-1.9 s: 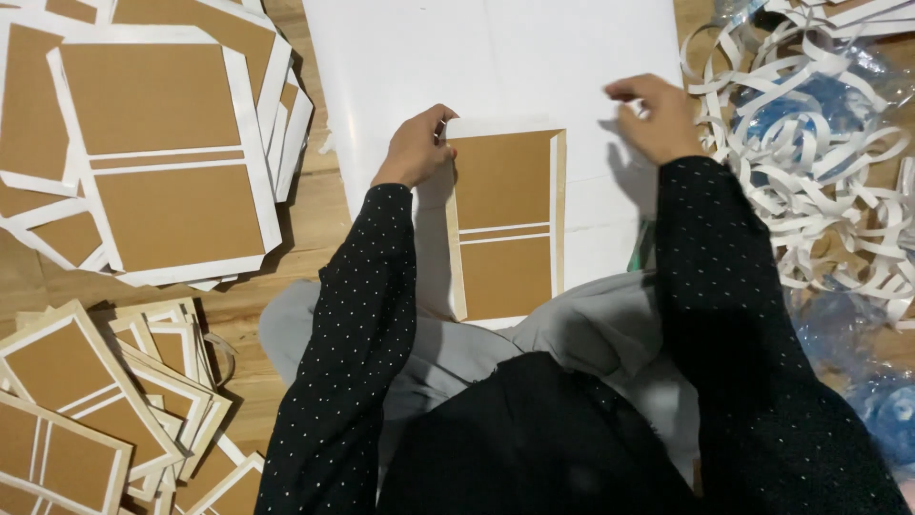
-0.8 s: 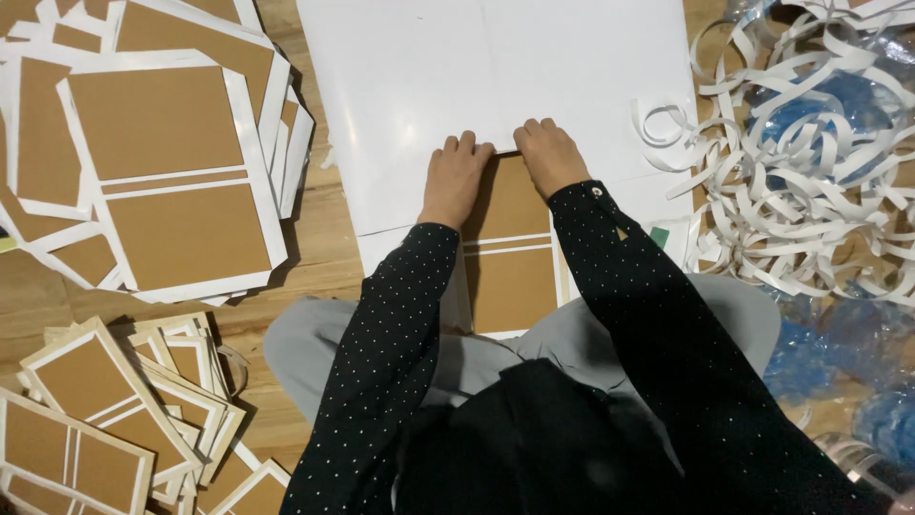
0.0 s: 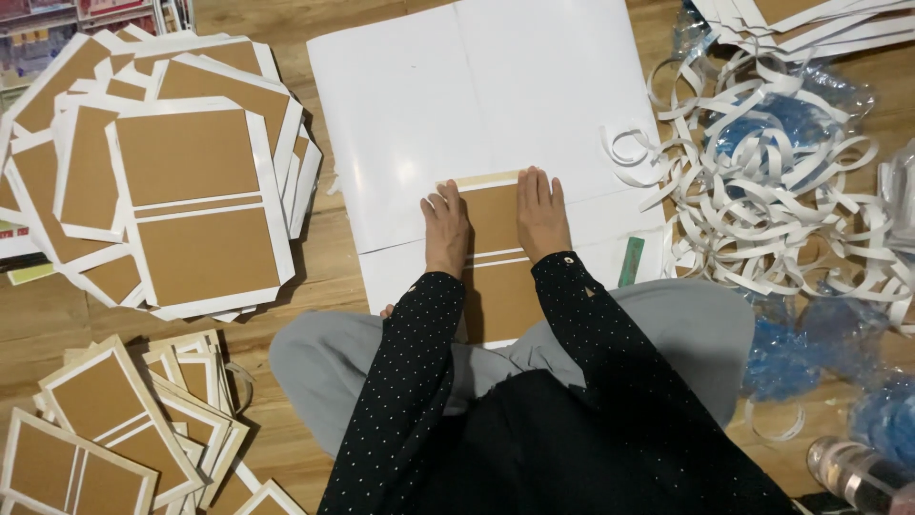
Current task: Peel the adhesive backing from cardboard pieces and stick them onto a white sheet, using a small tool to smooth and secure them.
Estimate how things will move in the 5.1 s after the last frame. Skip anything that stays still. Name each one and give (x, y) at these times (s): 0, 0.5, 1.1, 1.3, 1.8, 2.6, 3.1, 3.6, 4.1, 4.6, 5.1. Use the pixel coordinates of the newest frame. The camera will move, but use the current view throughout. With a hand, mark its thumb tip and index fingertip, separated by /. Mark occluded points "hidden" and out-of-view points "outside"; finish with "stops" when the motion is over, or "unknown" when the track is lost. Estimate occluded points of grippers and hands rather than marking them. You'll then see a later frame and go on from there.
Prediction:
brown cardboard cover with paper edges: (496, 257) (490, 267) (497, 277) (494, 283) (457, 162) (489, 292) (490, 299) (487, 305) (485, 307) (486, 304) (494, 299)
white adhesive backing strip: hidden hidden hidden hidden hidden hidden hidden hidden hidden (427, 231) (493, 191)
left hand: (451, 218)/(452, 188) (465, 219)/(470, 186) (470, 219)/(463, 199) (474, 216)/(462, 207) (424, 267)/(402, 243) (425, 233)/(410, 217) (425, 230)/(421, 217) (435, 233)/(432, 218) stops
right hand: (528, 211)/(523, 178) (492, 217)/(483, 189) (563, 245)/(544, 215) (566, 269)/(551, 250) (564, 270)/(540, 258) (524, 329)/(519, 307) (521, 266)/(534, 234) (443, 217)/(448, 228) (442, 223)/(443, 232) (442, 220)/(444, 228) (517, 173)/(517, 168)

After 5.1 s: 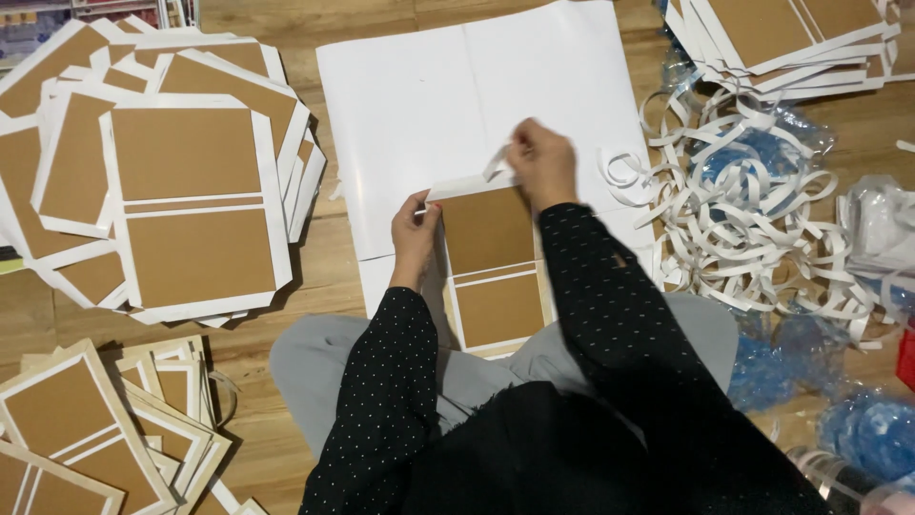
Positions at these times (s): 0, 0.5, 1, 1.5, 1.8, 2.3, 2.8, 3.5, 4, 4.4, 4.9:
brown cardboard cover with paper edges: (492, 269) (504, 276) (506, 267) (506, 257) (510, 261) (497, 264) (497, 259) (500, 257) (532, 250) (473, 248) (464, 218)
small green smoothing tool: (625, 270) (625, 270) (625, 270) (625, 270) (625, 270) (625, 270) (625, 270) (625, 270) (625, 270) (645, 254) (533, 268)
white adhesive backing strip: (497, 163) (695, 192) hidden hidden hidden hidden hidden hidden hidden hidden hidden
left hand: (438, 205)/(437, 193) (455, 205)/(450, 201) (465, 202)/(470, 181) (465, 189)/(485, 178) (474, 210)/(492, 184) (449, 221)/(451, 192) (447, 219)/(449, 187) (465, 279)/(443, 255) (494, 262)/(485, 231) (492, 242)/(500, 198) (493, 271)/(486, 220)
right hand: (520, 148)/(521, 142) (703, 187)/(693, 194) (525, 202)/(525, 172) (525, 193)/(519, 181) (533, 191)/(520, 183) (530, 213)/(526, 184) (535, 210)/(535, 181) (557, 269)/(552, 260) (581, 263)/(583, 254) (628, 254)/(651, 245) (540, 275)/(538, 261)

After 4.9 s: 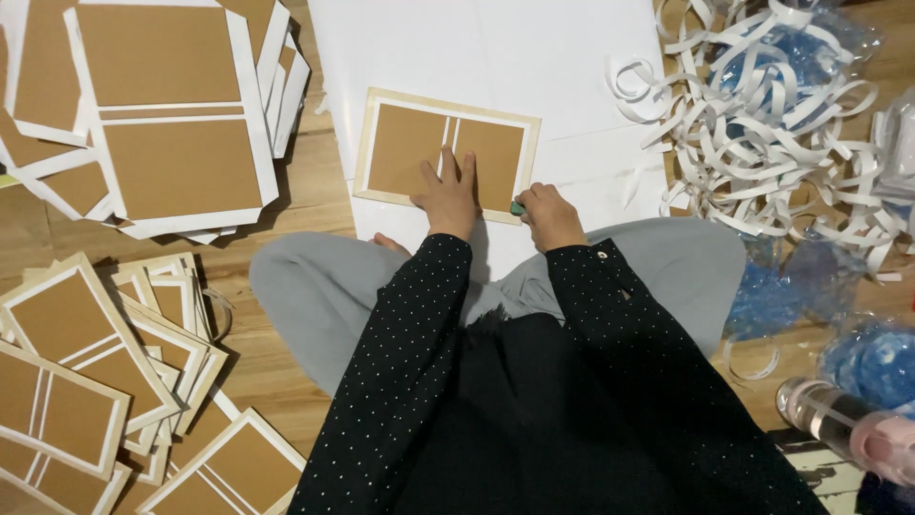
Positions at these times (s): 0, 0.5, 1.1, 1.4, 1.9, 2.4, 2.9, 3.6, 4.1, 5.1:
brown cardboard cover with paper edges: (448, 154) (447, 154) (448, 154) (444, 161) (451, 163) (455, 147) (454, 175) (458, 179) (460, 176) (89, 128)
small green smoothing tool: (518, 207) (525, 117) (514, 231) (559, 196) (562, 207) (565, 216) (546, 201) (525, 113) (552, 234) (565, 261)
left hand: (477, 211)/(470, 157) (476, 210)/(468, 153) (473, 210)/(467, 156) (378, 175)/(342, 164) (376, 185)/(364, 179) (409, 75)/(396, 30) (489, 222)/(478, 164) (492, 223)/(484, 167) (480, 219)/(474, 152) outside
right hand: (526, 216)/(524, 202) (531, 130)/(532, 119) (523, 239)/(519, 227) (553, 222)/(551, 189) (534, 229)/(517, 207) (563, 230)/(568, 213) (557, 214)/(552, 193) (532, 120)/(529, 109) (562, 238)/(559, 229) (559, 224)/(572, 198)

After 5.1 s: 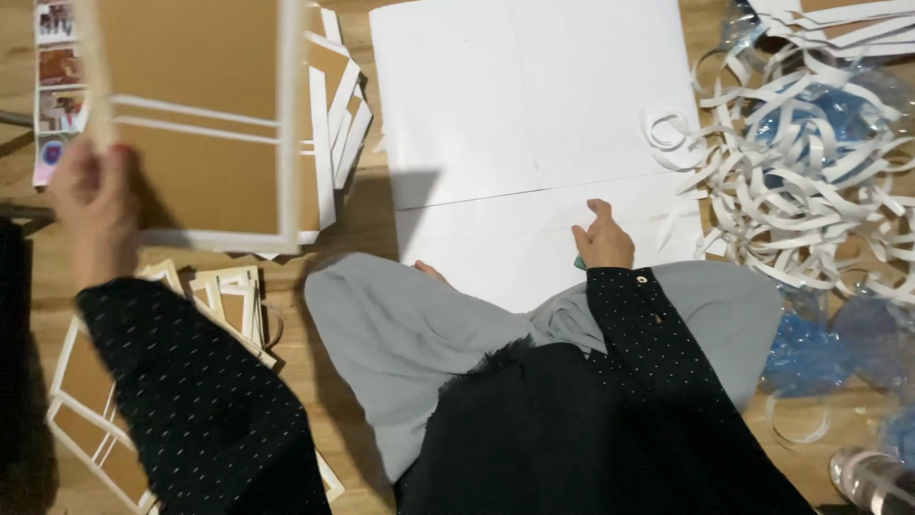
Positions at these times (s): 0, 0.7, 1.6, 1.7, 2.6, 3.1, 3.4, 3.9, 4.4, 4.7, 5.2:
brown cardboard cover with paper edges: (197, 117) (119, 333) stops
brown cardboard cover with white flaps: (312, 154) (262, 144) (426, 82) (514, 98) (529, 151) (547, 193) (550, 196) (536, 205) (536, 220) (536, 227) (534, 229)
left hand: (123, 151)/(127, 158) (243, 219)/(195, 222) (268, 85)/(275, 81) (341, 70)/(353, 69) (460, 173)/(454, 157) (472, 193)/(464, 196) (470, 195)/(467, 195) (449, 186)/(451, 168) (455, 193)/(460, 169) (467, 195)/(468, 171) (505, 193)/(513, 165)
right hand: (577, 228)/(591, 206) (576, 231)/(583, 210) (574, 212)/(569, 215) (603, 192)/(563, 212) (532, 196)/(528, 193) (466, 170)/(468, 173) (466, 169)/(470, 178) (745, 136)/(746, 124) (648, 172)/(646, 143) (544, 203)/(543, 163) (544, 201)/(545, 166)

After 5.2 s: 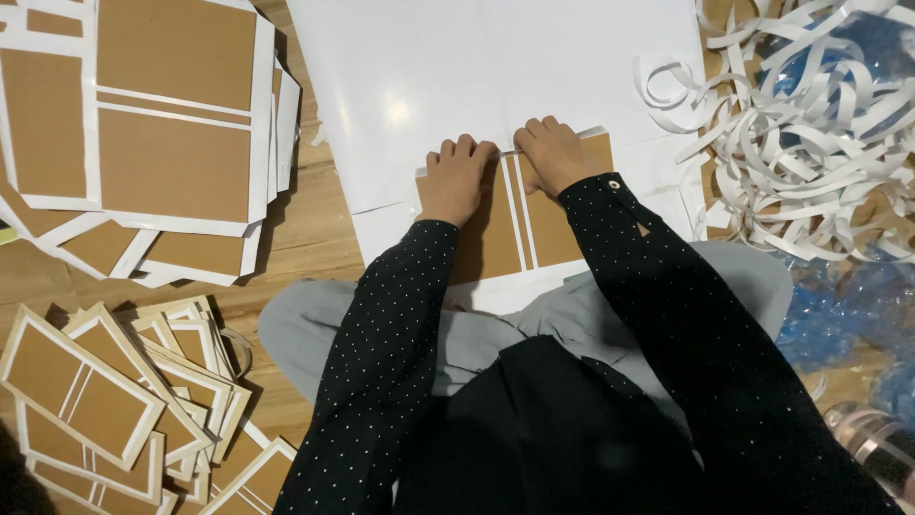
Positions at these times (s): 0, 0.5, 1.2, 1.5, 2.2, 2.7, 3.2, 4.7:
brown cardboard cover with white flaps: (518, 212) (520, 222) (518, 222) (512, 221) (510, 217) (507, 217) (507, 218) (467, 174)
left hand: (481, 189)/(488, 156) (482, 203)/(505, 167) (483, 206)/(502, 169) (468, 203)/(475, 170) (458, 205)/(414, 181) (487, 196)/(480, 162) (462, 205)/(461, 174) (454, 222)/(456, 223)
right hand: (528, 192)/(525, 151) (527, 196)/(523, 164) (528, 195)/(522, 167) (532, 198)/(550, 156) (541, 196)/(586, 143) (527, 193)/(545, 149) (552, 189)/(551, 154) (559, 199)/(573, 185)

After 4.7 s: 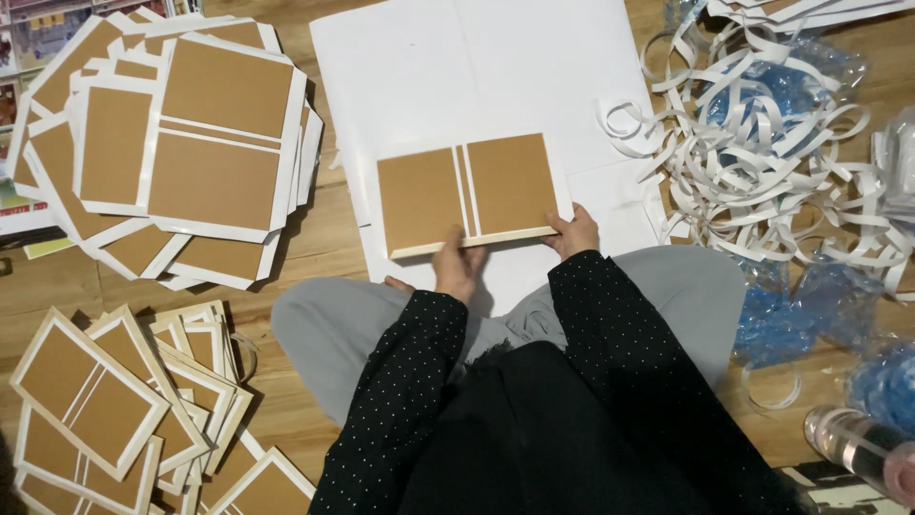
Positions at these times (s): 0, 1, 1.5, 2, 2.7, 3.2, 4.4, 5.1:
brown cardboard cover with white flaps: (467, 190) (506, 214) (510, 216) (493, 223) (499, 231) (499, 224) (491, 222) (490, 236)
white adhesive backing strip: hidden hidden (434, 162) (825, 191) hidden hidden hidden hidden
left hand: (456, 231)/(458, 235) (428, 195)/(423, 173) (427, 196)/(422, 172) (410, 201)/(412, 182) (461, 210)/(465, 178) (461, 207)/(477, 181) (406, 236)/(402, 197) (481, 229)/(473, 200)
right hand: (547, 210)/(559, 199) (428, 174)/(428, 174) (447, 152)/(449, 152) (797, 187)/(811, 168) (522, 198)/(507, 168) (522, 187)/(512, 174) (559, 183)/(557, 154) (572, 271)/(572, 265)

